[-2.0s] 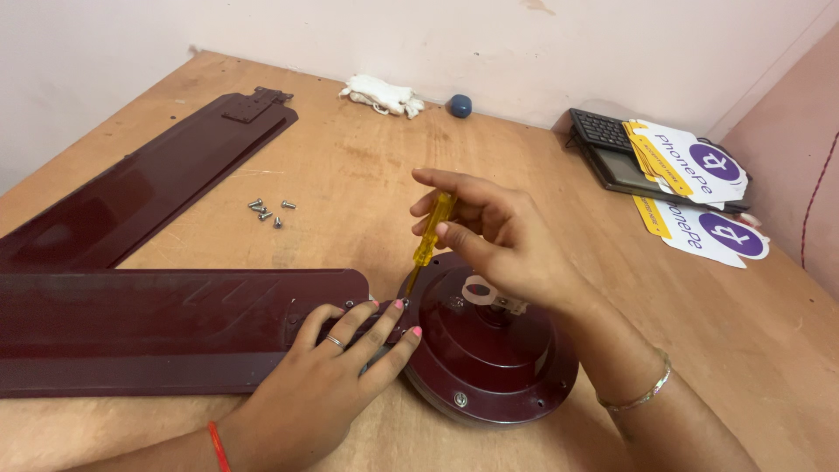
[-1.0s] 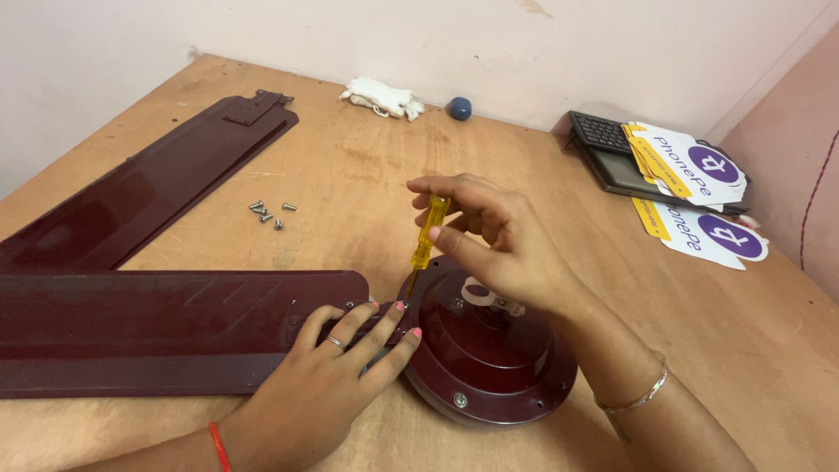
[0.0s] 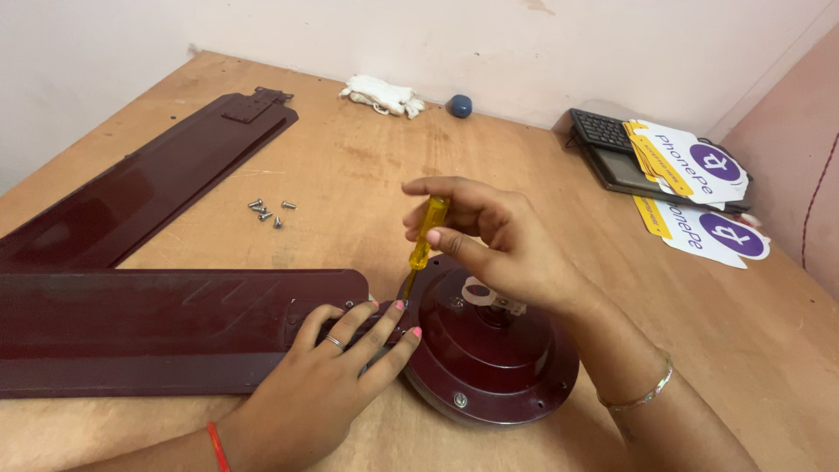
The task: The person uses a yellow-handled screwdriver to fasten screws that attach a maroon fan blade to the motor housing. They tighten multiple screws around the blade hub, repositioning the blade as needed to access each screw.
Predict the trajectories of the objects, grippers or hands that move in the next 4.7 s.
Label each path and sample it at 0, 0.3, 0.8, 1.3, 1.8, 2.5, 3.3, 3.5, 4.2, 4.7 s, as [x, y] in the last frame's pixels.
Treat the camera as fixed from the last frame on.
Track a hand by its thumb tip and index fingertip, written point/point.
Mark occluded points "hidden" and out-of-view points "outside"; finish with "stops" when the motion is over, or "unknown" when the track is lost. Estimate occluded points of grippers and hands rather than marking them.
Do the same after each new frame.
right hand: [432, 236]/[408, 190] [417, 238]/[423, 202] [424, 238]/[421, 218] [409, 247]/[413, 211] [428, 235]/[404, 208] [404, 237]/[430, 219] [411, 239]/[403, 217] [402, 243]/[418, 228] [403, 225]/[417, 215] [414, 237]/[423, 220]

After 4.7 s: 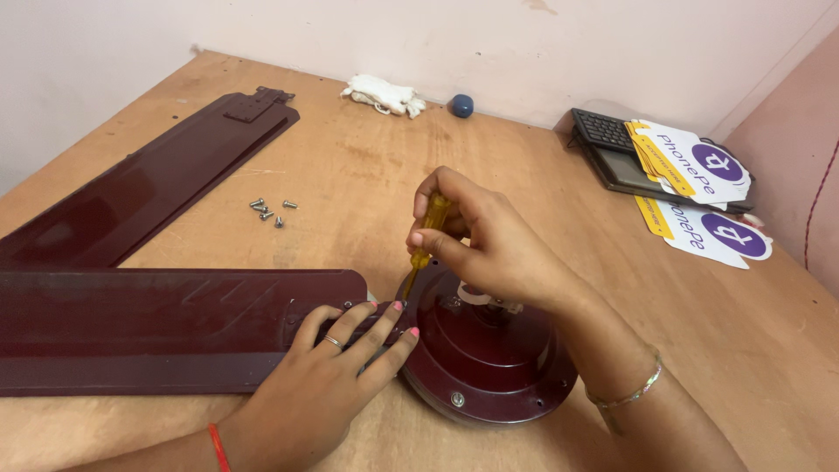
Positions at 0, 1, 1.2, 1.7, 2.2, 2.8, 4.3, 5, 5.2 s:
yellow-handled screwdriver: [425, 244] [429, 242] [422, 243] [428, 246] [429, 243] [428, 243] [431, 245] [430, 260] [429, 261]
small silver screw: [279, 223] [279, 223] [279, 223] [279, 223] [279, 223] hidden [400, 338] [401, 331] [402, 332]
left hand: [347, 387]/[407, 329] [350, 385]/[406, 328] [350, 386]/[406, 328] [349, 387]/[405, 328] [329, 287]/[339, 262] [277, 232]/[285, 225] [396, 336]/[403, 324] [390, 334]/[395, 312] [393, 331]/[397, 305]
right hand: [417, 236]/[425, 220] [402, 235]/[450, 225] [401, 231]/[438, 212] [414, 245]/[411, 219] [413, 234]/[427, 218] [407, 238]/[422, 223] [423, 244]/[422, 217] [448, 260]/[428, 231] [446, 263]/[424, 232]

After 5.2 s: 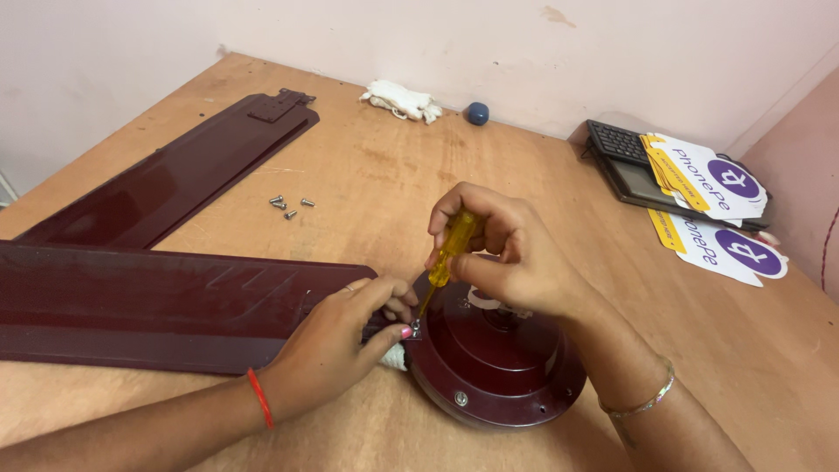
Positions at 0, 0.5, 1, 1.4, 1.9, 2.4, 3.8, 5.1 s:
right hand: [459, 266]/[440, 235] [435, 265]/[416, 218] [435, 259]/[402, 199] [429, 255]/[409, 214] [430, 248]/[420, 219] [427, 250]/[420, 220] [447, 249]/[413, 208] [424, 243]/[428, 220]

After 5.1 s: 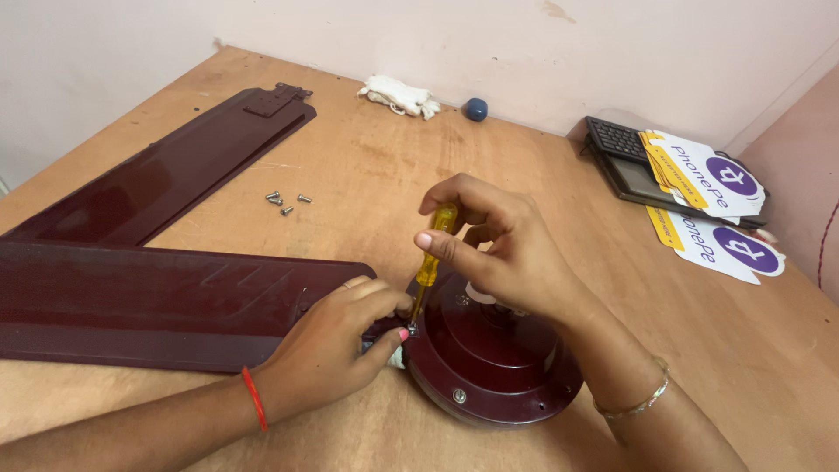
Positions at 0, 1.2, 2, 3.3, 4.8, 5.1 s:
right hand: [421, 241]/[426, 217] [413, 256]/[469, 267] [458, 268]/[433, 240] [441, 264]/[415, 221] [444, 246]/[412, 211] [425, 252]/[416, 230]

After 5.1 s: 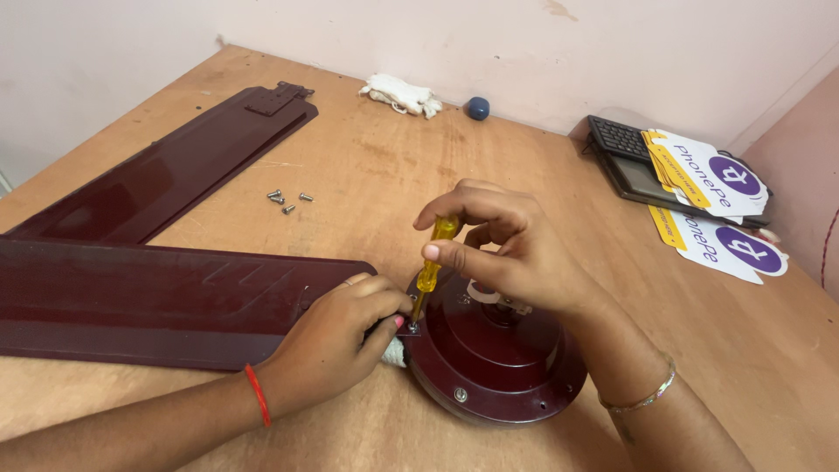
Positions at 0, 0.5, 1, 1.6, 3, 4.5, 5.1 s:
yellow-handled screwdriver: [431, 267] [431, 264] [430, 267] [432, 266] [440, 282] [428, 275] [429, 277]
right hand: [428, 250]/[418, 228] [446, 244]/[419, 213] [445, 245]/[422, 217] [444, 245]/[420, 216] [414, 269]/[489, 261] [431, 273]/[403, 230] [425, 267]/[425, 248]

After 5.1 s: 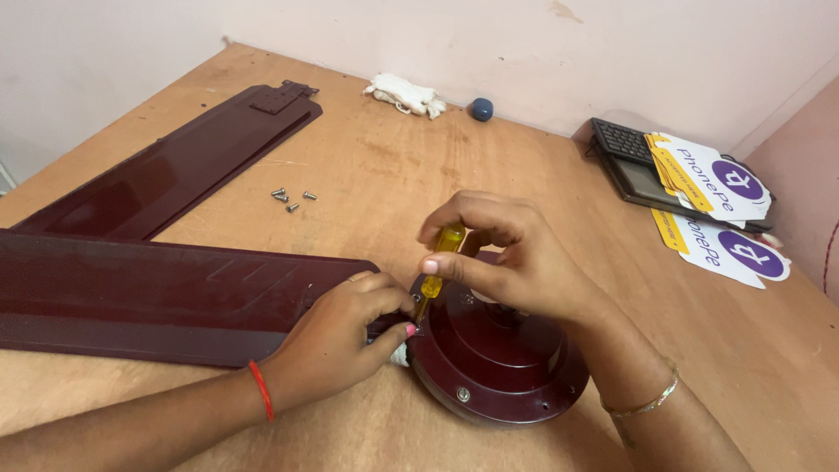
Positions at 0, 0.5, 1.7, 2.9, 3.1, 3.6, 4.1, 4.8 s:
right hand: [431, 264]/[431, 245] [434, 268]/[409, 231] [421, 262]/[433, 247] [403, 278]/[437, 254] [435, 266]/[402, 230] [420, 274]/[443, 252] [432, 265]/[415, 237] [424, 272]/[405, 236]

